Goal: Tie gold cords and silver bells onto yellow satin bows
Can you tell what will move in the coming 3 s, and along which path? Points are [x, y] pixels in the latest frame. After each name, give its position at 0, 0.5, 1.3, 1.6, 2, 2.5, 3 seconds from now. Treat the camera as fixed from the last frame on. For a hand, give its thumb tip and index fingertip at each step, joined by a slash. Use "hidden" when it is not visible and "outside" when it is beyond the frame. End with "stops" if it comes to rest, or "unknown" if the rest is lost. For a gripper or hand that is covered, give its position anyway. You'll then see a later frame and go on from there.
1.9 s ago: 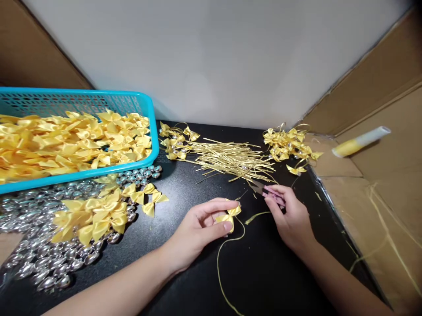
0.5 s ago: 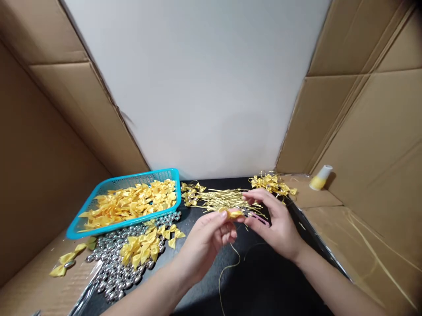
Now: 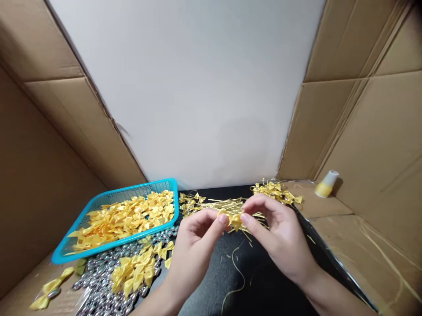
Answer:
yellow satin bow: [233, 219] [231, 222] [233, 226] [237, 227] [239, 232] [234, 237] [230, 229]
left hand: [229, 217]/[230, 232] [235, 219]/[234, 236] [233, 223]/[232, 242] [234, 223]/[234, 242] [236, 234]/[234, 244] [228, 229]/[233, 234] [218, 227]/[223, 228]
right hand: [244, 215]/[244, 218] [238, 221]/[241, 230] [244, 226]/[242, 236] [244, 228]/[245, 230] [243, 230]/[244, 241] [235, 239]/[238, 247] [233, 231]/[231, 234]

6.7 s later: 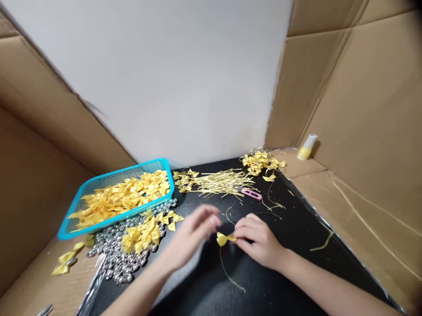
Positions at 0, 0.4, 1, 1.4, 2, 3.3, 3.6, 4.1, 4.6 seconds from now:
yellow satin bow: [225, 239] [220, 245] [220, 241] [222, 244] [208, 234] [200, 233] [202, 236] [224, 249] [251, 261]
gold cord: [221, 256] [221, 256] [221, 256] [221, 256] [221, 256] [223, 244] [221, 246] [225, 241] hidden
left hand: [218, 222]/[221, 216] [225, 244]/[229, 245] [220, 244]/[221, 239] [222, 249]/[223, 240] [212, 230]/[214, 235] [205, 227]/[208, 231] [208, 228]/[210, 233] [221, 248]/[223, 250] [245, 258]/[246, 260]
right hand: [233, 239]/[233, 242] [232, 244]/[225, 249] [226, 249]/[228, 253] [225, 245]/[229, 257] [233, 210]/[231, 209] [229, 204]/[232, 208] [228, 201]/[229, 204] [225, 227]/[219, 228] [238, 239]/[234, 237]

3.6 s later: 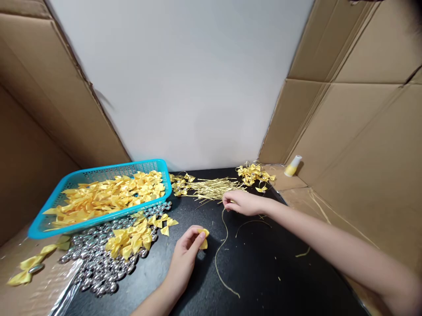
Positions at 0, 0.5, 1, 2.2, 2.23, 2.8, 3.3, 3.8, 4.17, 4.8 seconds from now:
yellow satin bow: [204, 238] [218, 252] [239, 259] [233, 253] [232, 253] [214, 228] stops
gold cord: [218, 250] [235, 244] hidden [314, 211] [310, 209] [316, 198] [320, 192] [328, 185] [304, 206] [314, 202]
left hand: [207, 232]/[208, 238] [220, 251]/[220, 255] [243, 260]/[245, 263] [241, 252]/[241, 260] [240, 252]/[240, 261] [220, 224]/[218, 229] [220, 219]/[219, 211] [297, 218]/[296, 239] [282, 231]/[295, 241] [288, 244]/[300, 261]
right hand: [226, 206]/[227, 209] [225, 231]/[219, 231] [239, 241]/[235, 240] [287, 163]/[286, 158] [289, 157]/[290, 153] [342, 132]/[345, 130] [324, 125]/[321, 133] [300, 126]/[305, 128] [280, 142]/[285, 145] [290, 142]/[295, 137]

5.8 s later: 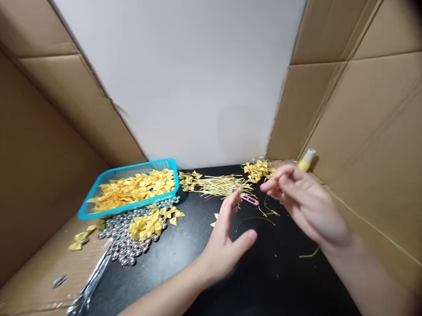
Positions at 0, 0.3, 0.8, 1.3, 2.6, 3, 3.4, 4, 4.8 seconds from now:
yellow satin bow: [216, 220] [216, 220] [216, 220] [219, 218] [224, 235] [233, 241] [236, 234] [231, 216] [235, 217]
gold cord: [250, 232] [239, 247] [270, 201] hidden [246, 296] [255, 307] [257, 299] outside outside
left hand: [255, 233]/[244, 194] [258, 199]/[263, 190] [252, 216]/[248, 229] [225, 213]/[224, 208] [230, 253]/[227, 243] [237, 259]/[229, 240] [243, 251]/[227, 237] [239, 235]/[221, 234] [236, 236]/[231, 242]
right hand: [277, 172]/[277, 177] [248, 188]/[245, 196] [317, 160]/[329, 158] [379, 154]/[399, 151] [234, 238]/[226, 241] [240, 234]/[236, 235] [263, 220]/[255, 219] [242, 237]/[250, 251] [244, 241]/[247, 247]

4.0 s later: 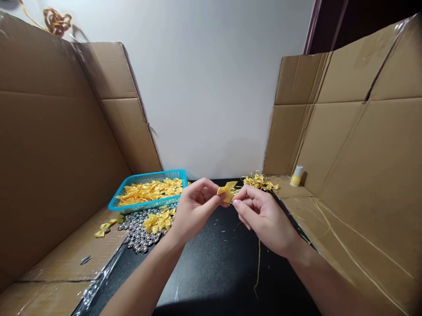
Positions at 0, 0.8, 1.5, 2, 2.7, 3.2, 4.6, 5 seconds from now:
yellow satin bow: [228, 191] [231, 191] [230, 200] [230, 198] [235, 211] [230, 202] [231, 201] [233, 197]
gold cord: [259, 256] [257, 248] [255, 248] [249, 244] [235, 241] [243, 230] [242, 244] [249, 235]
left hand: [231, 195]/[220, 197] [229, 197]/[226, 201] [224, 210]/[236, 207] [222, 204]/[226, 204] [233, 215]/[232, 203] [227, 207]/[230, 199] [237, 206]/[233, 195] [234, 201]/[232, 186]
right hand: [233, 200]/[238, 210] [233, 199]/[236, 205] [230, 200]/[235, 210] [233, 202]/[235, 208] [238, 208]/[234, 212] [242, 195]/[243, 201] [241, 206]/[234, 211] [250, 197]/[247, 203]

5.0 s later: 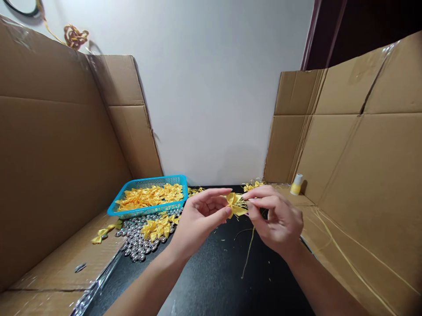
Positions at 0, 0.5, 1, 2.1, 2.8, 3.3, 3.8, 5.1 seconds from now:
gold cord: [251, 244] [242, 249] [255, 244] [250, 245] [248, 248] [246, 249] [243, 248] [239, 261]
left hand: [235, 209]/[233, 193] [237, 212]/[235, 198] [237, 210]/[235, 194] [227, 207]/[225, 208] [227, 207]/[227, 209] [225, 209]/[229, 210] [226, 220]/[230, 220] [229, 216]/[226, 218]
right hand: [251, 205]/[249, 211] [243, 210]/[241, 216] [252, 202]/[254, 207] [245, 210]/[245, 217] [245, 210]/[245, 218] [246, 207]/[246, 217] [245, 214]/[245, 224] [240, 219]/[251, 228]

